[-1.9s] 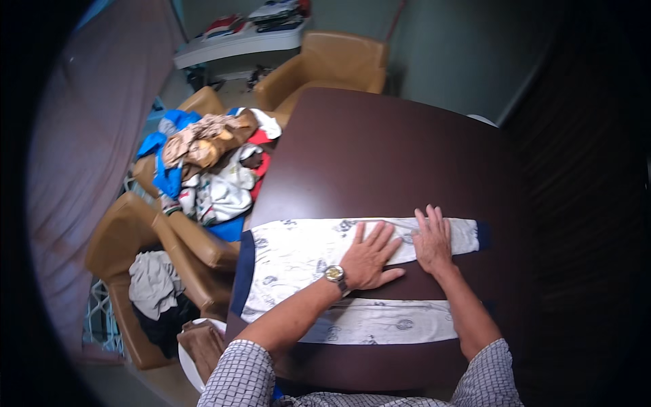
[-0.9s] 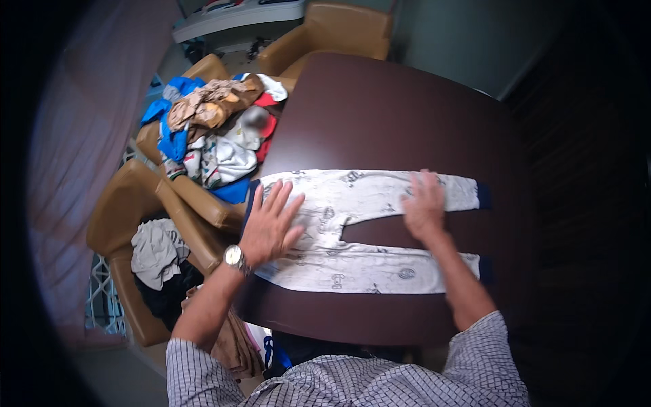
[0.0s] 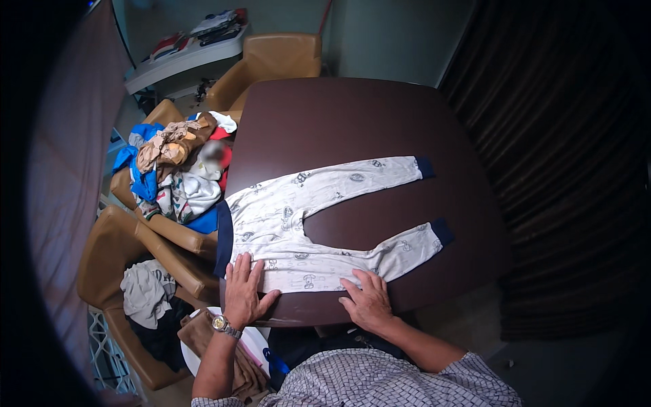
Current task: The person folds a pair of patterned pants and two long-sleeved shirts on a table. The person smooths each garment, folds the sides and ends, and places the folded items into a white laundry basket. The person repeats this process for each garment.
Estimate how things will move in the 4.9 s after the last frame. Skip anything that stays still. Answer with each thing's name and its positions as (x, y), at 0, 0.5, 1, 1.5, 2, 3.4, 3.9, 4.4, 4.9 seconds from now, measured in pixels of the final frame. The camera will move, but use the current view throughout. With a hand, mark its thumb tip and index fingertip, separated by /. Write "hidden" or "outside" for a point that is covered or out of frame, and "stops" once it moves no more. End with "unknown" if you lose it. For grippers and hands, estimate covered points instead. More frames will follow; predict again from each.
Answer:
left hand: (276, 294)/(258, 262) (260, 294)/(246, 268) (237, 276)/(224, 260) (223, 235)/(212, 227) (220, 235)/(214, 233) (226, 235)/(211, 216) (231, 242)/(229, 232) (231, 247)/(228, 229) (231, 248)/(232, 230)
right hand: (342, 301)/(342, 280) (395, 258)/(408, 234) (407, 250)/(412, 230) (304, 236)/(309, 223) (302, 235)/(298, 222) (301, 241)/(295, 225) (299, 236)/(298, 222) (303, 230)/(302, 217) (305, 233)/(302, 220)

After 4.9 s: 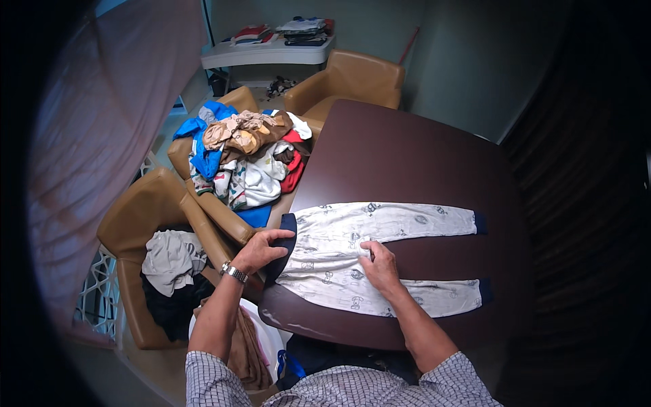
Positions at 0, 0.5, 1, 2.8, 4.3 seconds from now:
white patterned pants with navy cuffs: (354, 249) (358, 249) (362, 245) (373, 254) (367, 247)
left hand: (288, 252)/(293, 235) (285, 246)/(287, 234) (282, 240)/(282, 233) (338, 256)/(340, 247) (350, 262)/(355, 250)
right hand: (362, 258)/(363, 246) (364, 255)/(367, 244) (370, 248)/(372, 243) (393, 257)/(394, 255) (363, 258)/(363, 254)

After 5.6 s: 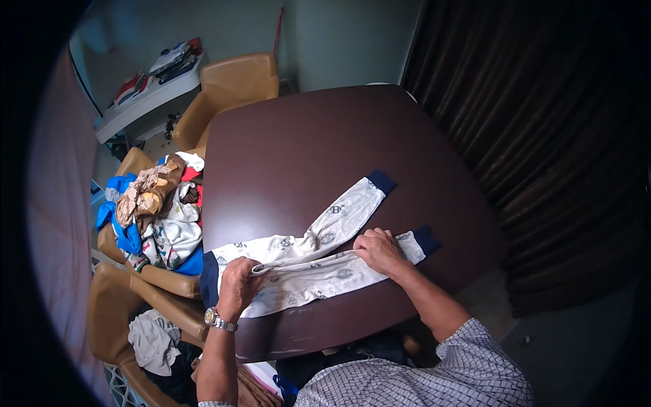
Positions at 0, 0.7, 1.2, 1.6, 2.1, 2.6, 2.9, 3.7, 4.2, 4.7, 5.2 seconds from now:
white patterned pants with navy cuffs: (310, 267) (308, 259) (298, 248) (306, 269) (315, 261) (329, 262) (332, 260) (334, 257) (334, 257) (334, 257) (323, 257)
left hand: (266, 274)/(257, 270) (262, 273)/(254, 270) (252, 266)/(246, 263) (247, 284)/(241, 281) (272, 250)/(262, 254) (271, 244)/(263, 245) (280, 244)/(273, 239) (332, 281)/(320, 256) (331, 272)/(314, 243) (328, 277)/(305, 245) (214, 292)/(212, 286)
right hand: (358, 252)/(359, 249) (353, 237)/(352, 232) (363, 230)/(365, 226) (382, 248)/(387, 242) (397, 237)/(399, 225) (421, 238)/(416, 225) (437, 224)/(426, 211) (385, 251)/(394, 234) (328, 249)/(334, 223) (407, 226)/(415, 207) (354, 250)/(351, 227)

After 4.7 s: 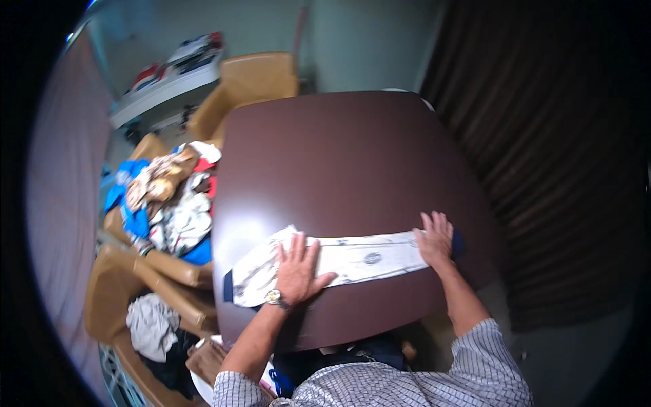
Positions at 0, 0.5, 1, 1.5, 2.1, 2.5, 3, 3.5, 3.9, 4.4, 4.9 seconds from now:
white patterned pants with navy cuffs: (336, 259) (329, 257) (334, 249) (341, 243) (338, 245) (336, 248) (334, 255) (352, 246) (338, 250) stops
left hand: (333, 276)/(313, 244) (218, 283)/(217, 277) (219, 292)/(215, 280) (247, 276)/(247, 274) (244, 283)/(228, 275) (258, 296)/(254, 287) (255, 269)/(252, 264) (235, 262)/(233, 261) (247, 285)/(233, 278) (243, 279)/(228, 273) (241, 274)/(230, 269)
right hand: (415, 232)/(425, 213) (361, 251)/(359, 229) (268, 281)/(258, 273) (263, 262)/(262, 262) (255, 261)/(256, 257) (252, 258)/(251, 252) (266, 247)/(263, 246) (263, 241)/(258, 238) (258, 248)/(255, 245) (255, 248)/(251, 243) (258, 296)/(245, 287)

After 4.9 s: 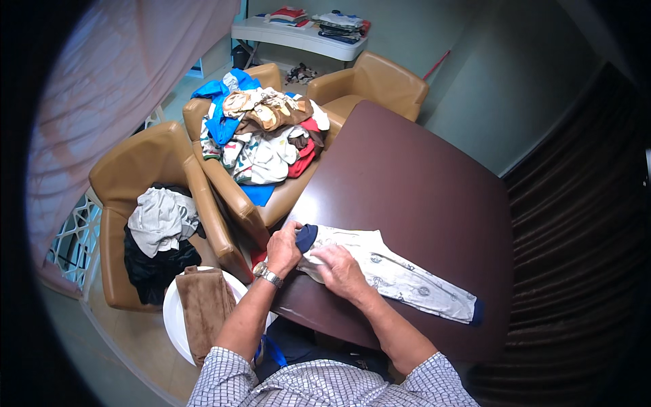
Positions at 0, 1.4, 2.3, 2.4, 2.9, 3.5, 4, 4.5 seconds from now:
white patterned pants with navy cuffs: (384, 269) (381, 273) (371, 268) stops
left hand: (307, 237)/(299, 227) (308, 234)/(304, 224) (297, 233)/(295, 214) (302, 233)/(301, 214) (337, 261)/(331, 231) (327, 257)/(320, 227) (325, 257)/(319, 227) (321, 257)/(317, 226)
right hand: (320, 266)/(314, 252) (324, 247)/(325, 239) (368, 232)/(373, 227) (368, 232)/(373, 226) (367, 233)/(374, 224) (335, 250)/(346, 230) (412, 262)/(424, 249) (462, 288)/(467, 283)

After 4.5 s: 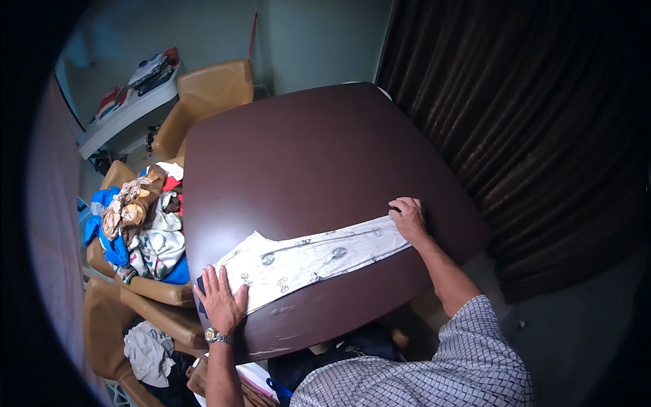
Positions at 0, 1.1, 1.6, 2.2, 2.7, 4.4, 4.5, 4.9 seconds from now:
white patterned pants with navy cuffs: (300, 261) (306, 257) (299, 256) (295, 261) (295, 261) (276, 264) stops
left hand: (242, 290)/(219, 270) (336, 275)/(336, 271) (340, 264)/(337, 259) (349, 271)/(334, 237) unknown
right hand: (392, 211)/(393, 202) (400, 211)/(402, 212) (401, 211)/(402, 213) (377, 219)/(378, 207) (366, 235)/(374, 212) (225, 298)/(222, 294) (224, 298)/(222, 294) (226, 304)/(220, 299)

